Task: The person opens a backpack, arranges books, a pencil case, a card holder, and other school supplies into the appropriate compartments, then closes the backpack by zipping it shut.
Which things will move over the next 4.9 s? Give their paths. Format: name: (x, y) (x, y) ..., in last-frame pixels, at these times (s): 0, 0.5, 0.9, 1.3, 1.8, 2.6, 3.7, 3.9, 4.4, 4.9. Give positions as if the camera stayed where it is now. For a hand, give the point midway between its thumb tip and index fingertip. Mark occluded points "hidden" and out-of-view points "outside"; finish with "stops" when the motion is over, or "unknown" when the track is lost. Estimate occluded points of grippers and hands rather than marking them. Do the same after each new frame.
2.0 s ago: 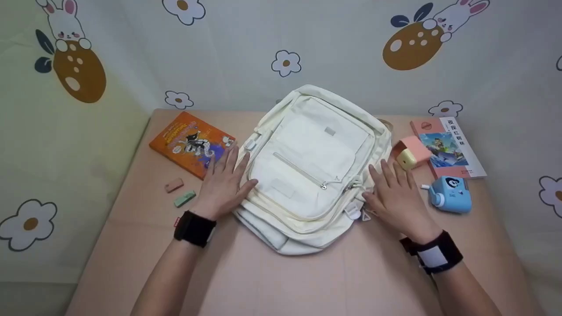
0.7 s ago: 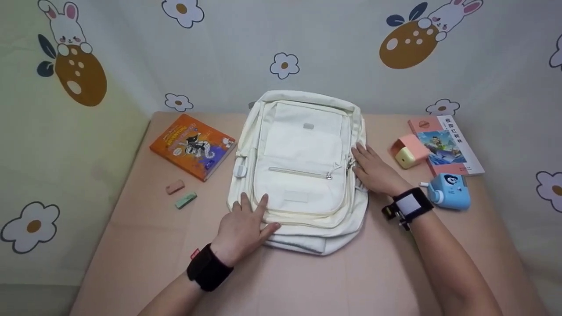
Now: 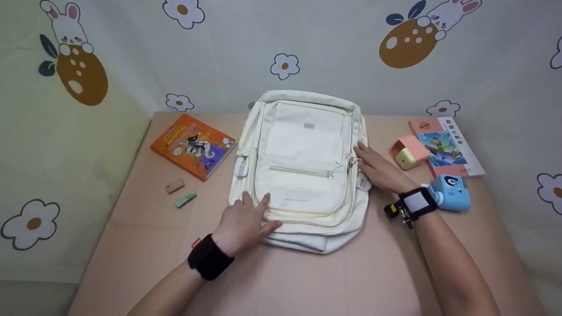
left hand: (271, 211) (312, 203) (361, 201) (359, 195) (347, 196) (349, 195) (347, 226) stops
right hand: (354, 156) (367, 169) (368, 181) (366, 182) (361, 182) (369, 189) (367, 197) (368, 197) (373, 202) (368, 211)

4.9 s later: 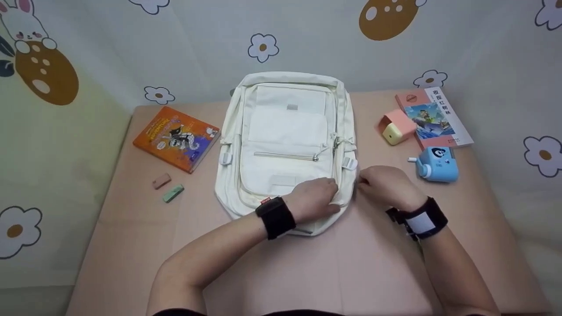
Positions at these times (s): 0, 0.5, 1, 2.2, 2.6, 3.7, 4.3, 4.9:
left hand: (332, 207) (317, 214) (314, 202) (303, 208) (298, 201) (287, 207) (278, 200) (282, 199)
right hand: (356, 189) (357, 191) (358, 196) (356, 206) (357, 212) (346, 218) (347, 219) (327, 216)

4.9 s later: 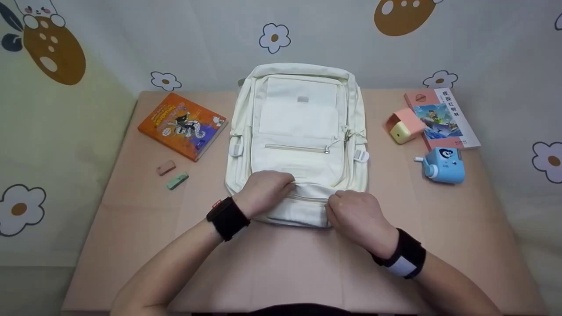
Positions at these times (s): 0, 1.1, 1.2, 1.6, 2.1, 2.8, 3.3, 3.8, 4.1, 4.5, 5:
left hand: (287, 191) (268, 187) (268, 185) (269, 185) (268, 186) (268, 187) (284, 202) (290, 212) (278, 207) (275, 208) (262, 208)
right hand: (333, 211) (330, 212) (328, 211) (308, 208) (288, 209) (318, 196) (316, 194) (316, 192) (314, 191) (301, 195) (303, 191)

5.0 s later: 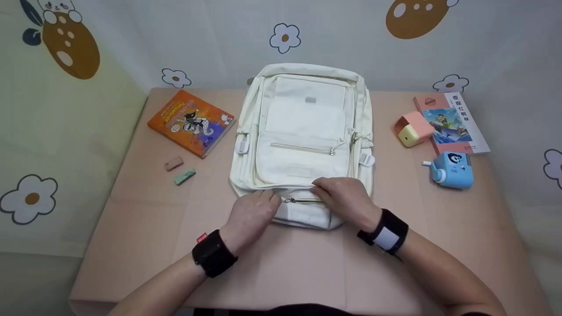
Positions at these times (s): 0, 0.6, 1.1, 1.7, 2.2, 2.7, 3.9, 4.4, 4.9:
left hand: (268, 206) (262, 202) (267, 205) (263, 205) (245, 196) (246, 199) (229, 194) (222, 183) (222, 184)
right hand: (309, 191) (307, 193) (291, 194) (291, 193) (294, 191) (294, 194) (280, 199) (279, 201) (262, 205)

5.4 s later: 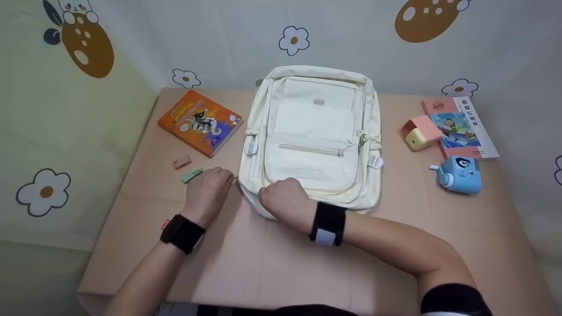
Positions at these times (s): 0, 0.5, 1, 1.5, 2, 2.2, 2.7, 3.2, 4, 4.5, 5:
left hand: (228, 179) (229, 167) (233, 149) (239, 138) (238, 142) (240, 152) (259, 190) (258, 177) (264, 145) (265, 135) (269, 127)
right hand: (270, 203) (272, 204) (271, 203) (272, 204) (276, 205) (289, 203) (335, 207) (347, 182) (353, 157) (360, 155) (361, 138)

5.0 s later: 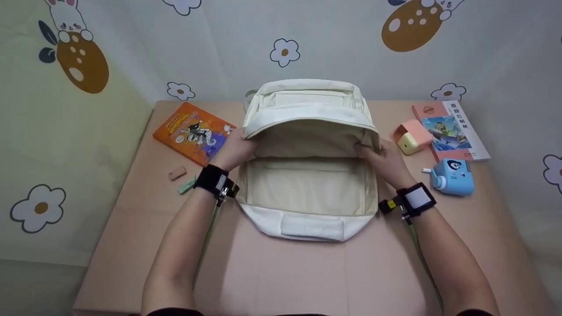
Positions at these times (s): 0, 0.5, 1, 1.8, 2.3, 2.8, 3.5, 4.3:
orange cartoon book: (195, 133) (195, 133) (195, 133) (196, 131) (199, 130) (198, 129) (199, 132) (196, 119)
left hand: (263, 137) (261, 141) (235, 141) (204, 152) (191, 154) (192, 146) (187, 150) (174, 132)

